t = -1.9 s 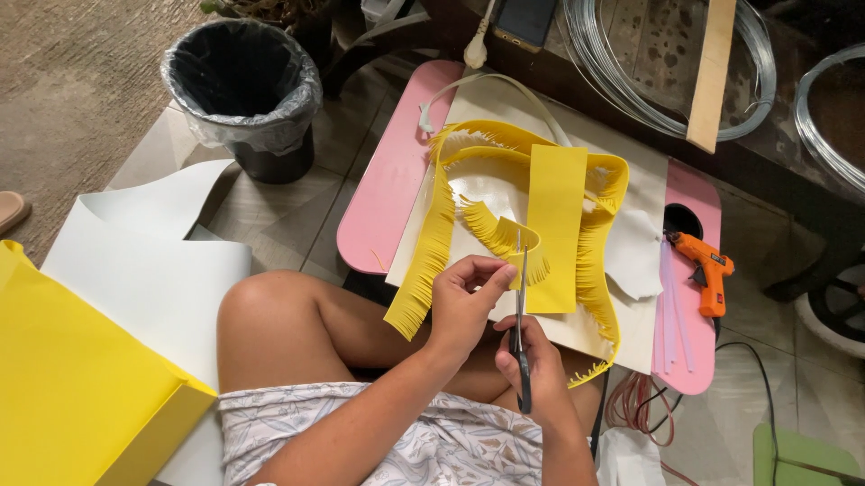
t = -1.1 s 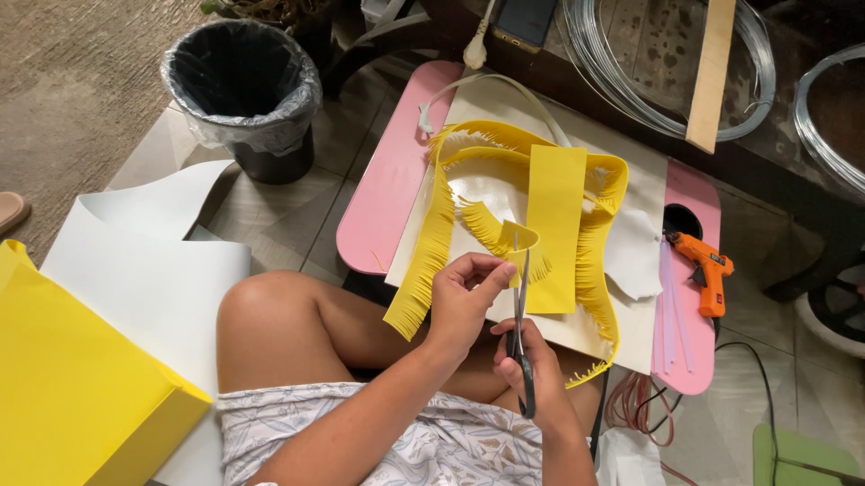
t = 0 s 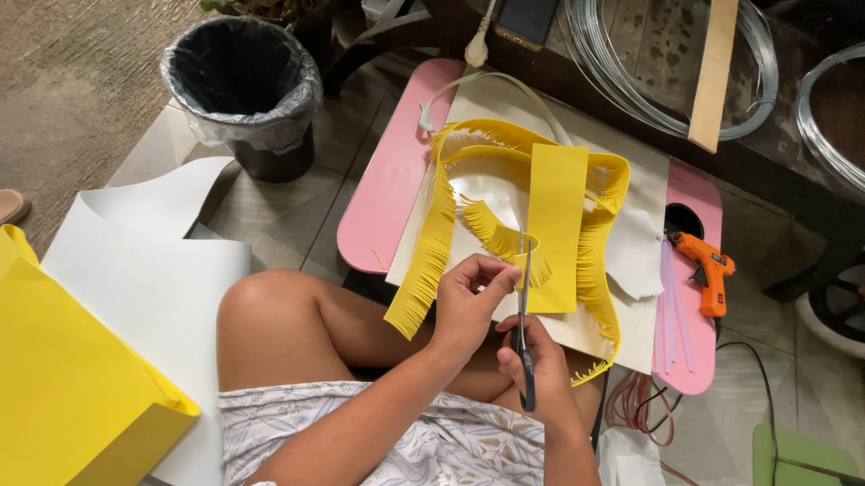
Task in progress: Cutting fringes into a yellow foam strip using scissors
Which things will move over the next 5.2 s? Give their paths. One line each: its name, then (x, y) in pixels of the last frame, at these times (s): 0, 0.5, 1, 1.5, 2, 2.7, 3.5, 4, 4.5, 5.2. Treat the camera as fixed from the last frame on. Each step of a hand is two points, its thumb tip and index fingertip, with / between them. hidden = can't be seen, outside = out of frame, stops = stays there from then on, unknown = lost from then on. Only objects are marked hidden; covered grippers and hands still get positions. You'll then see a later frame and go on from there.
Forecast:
black-handled scissors: (522, 324) (523, 321) (519, 324) (520, 324) (534, 321) (539, 320) (540, 352) (510, 333) stops
short fringed yellow foam strip: (532, 257) (528, 252) (527, 253) (525, 252) (543, 274) (537, 276) (461, 244) (472, 271) (484, 281) (483, 280)
left hand: (517, 275)/(513, 276) (511, 274)/(512, 272) (512, 272)/(510, 273) (510, 273)/(508, 272) (527, 296)/(526, 294) (521, 286)/(522, 282) (477, 242)/(473, 239) (484, 274)/(474, 272) (490, 284)/(483, 285) (493, 283)/(483, 284)
right hand: (498, 352)/(500, 331) (501, 347)/(504, 336) (495, 352)/(498, 330) (500, 350)/(503, 341) (511, 346)/(511, 326) (519, 351)/(510, 334) (553, 387)/(507, 364) (497, 372)/(485, 338) (498, 370)/(490, 340) (496, 364)/(496, 348)

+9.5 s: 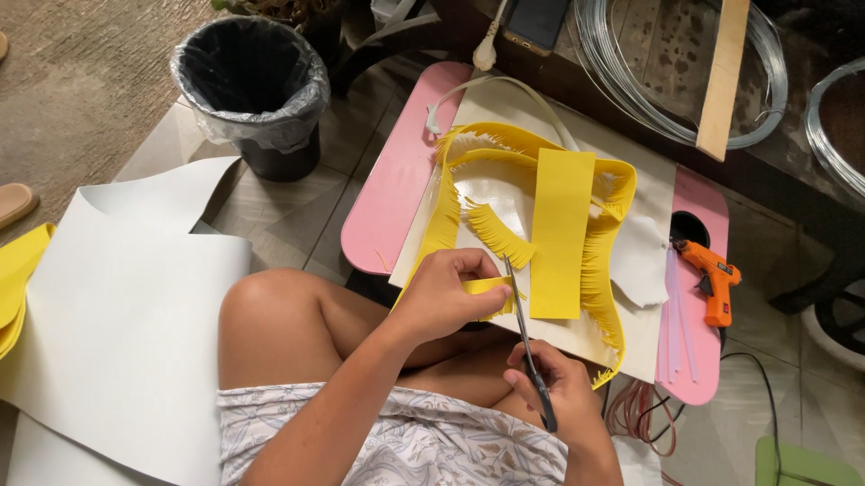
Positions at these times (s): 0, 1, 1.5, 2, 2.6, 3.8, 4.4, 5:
black-handled scissors: (526, 346) (573, 349) (578, 349) (582, 346) (583, 349) (591, 351) (529, 358) (532, 350)
short fringed yellow foam strip: (489, 289) (483, 219) (480, 200) (489, 237) (485, 234) hidden hidden hidden
plain yellow foam rectangle: (561, 234) (561, 234) (561, 234) (561, 234) (561, 234) (584, 182) (557, 169) (563, 182)
left hand: (501, 295)/(494, 297) (463, 179)/(465, 164) (468, 175)/(467, 163) (462, 159)/(499, 211) (454, 157)/(480, 202) (566, 202)/(566, 141) (537, 201)/(526, 139) (544, 214)/(533, 153)
right hand: (505, 378)/(513, 365) (563, 367)/(540, 350) (568, 365)/(543, 349) (570, 366)/(545, 348) (574, 367)/(548, 349) (578, 370)/(555, 350) (512, 387)/(499, 356) (509, 381)/(503, 350)

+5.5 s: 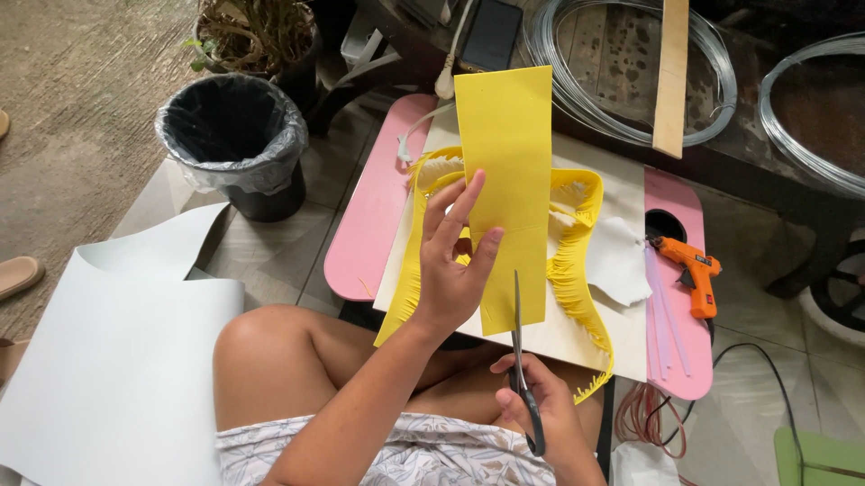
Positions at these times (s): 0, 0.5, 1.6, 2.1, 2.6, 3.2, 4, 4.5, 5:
black-handled scissors: (519, 360) (519, 360) (523, 361) (527, 362) (526, 361) (525, 362) (559, 348) (565, 352) (565, 344)
plain yellow foam rectangle: (508, 201) (509, 201) (489, 188) (492, 192) (493, 191) (493, 191) (495, 297) (498, 301) (500, 286)
left hand: (503, 232)/(482, 178) (505, 233)/(484, 179) (495, 245)/(492, 250) (497, 247)/(495, 249) (497, 248)/(495, 250) (497, 250)/(495, 250) (522, 281)/(509, 267) (510, 280)/(510, 283) (493, 312)/(496, 312)
right hand: (500, 396)/(498, 368) (501, 398)/(500, 368) (504, 395)/(497, 362) (507, 394)/(500, 361) (508, 391)/(498, 362) (508, 392)/(499, 362) (553, 378)/(532, 345) (535, 389)/(531, 355) (529, 371)/(537, 345)

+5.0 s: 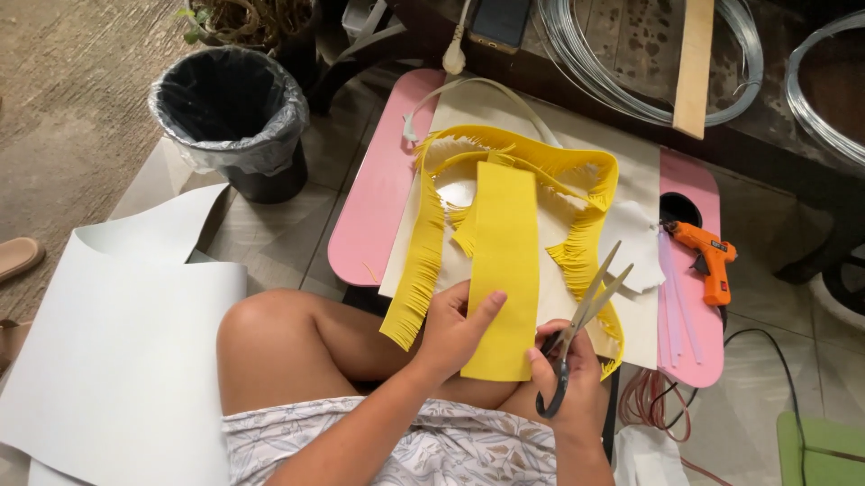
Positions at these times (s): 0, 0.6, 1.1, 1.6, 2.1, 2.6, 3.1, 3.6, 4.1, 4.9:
black-handled scissors: (570, 332) (504, 356) (527, 346) (526, 365) (507, 376) (500, 378) (496, 376) (495, 377) (494, 374) (498, 370)
plain yellow foam rectangle: (504, 273) (422, 196) (470, 276) (414, 323) (419, 350) (416, 352) (411, 353) (402, 353) (413, 325) (475, 230)
left hand: (498, 300)/(500, 299) (416, 220)/(432, 223) (436, 277)/(444, 285) (381, 326)/(382, 346) (395, 355)/(402, 374) (391, 354)/(400, 372) (385, 353)/(388, 376) (377, 353)/(380, 376) (388, 338)/(396, 350) (460, 262)/(464, 278)
right hand: (533, 359)/(542, 333) (489, 385)/(482, 358) (507, 372)/(503, 349) (507, 390)/(502, 368) (491, 400)/(485, 382) (482, 405)/(479, 388) (480, 403)/(477, 386) (478, 403)/(474, 385) (479, 402)/(474, 382) (476, 398)/(478, 377)

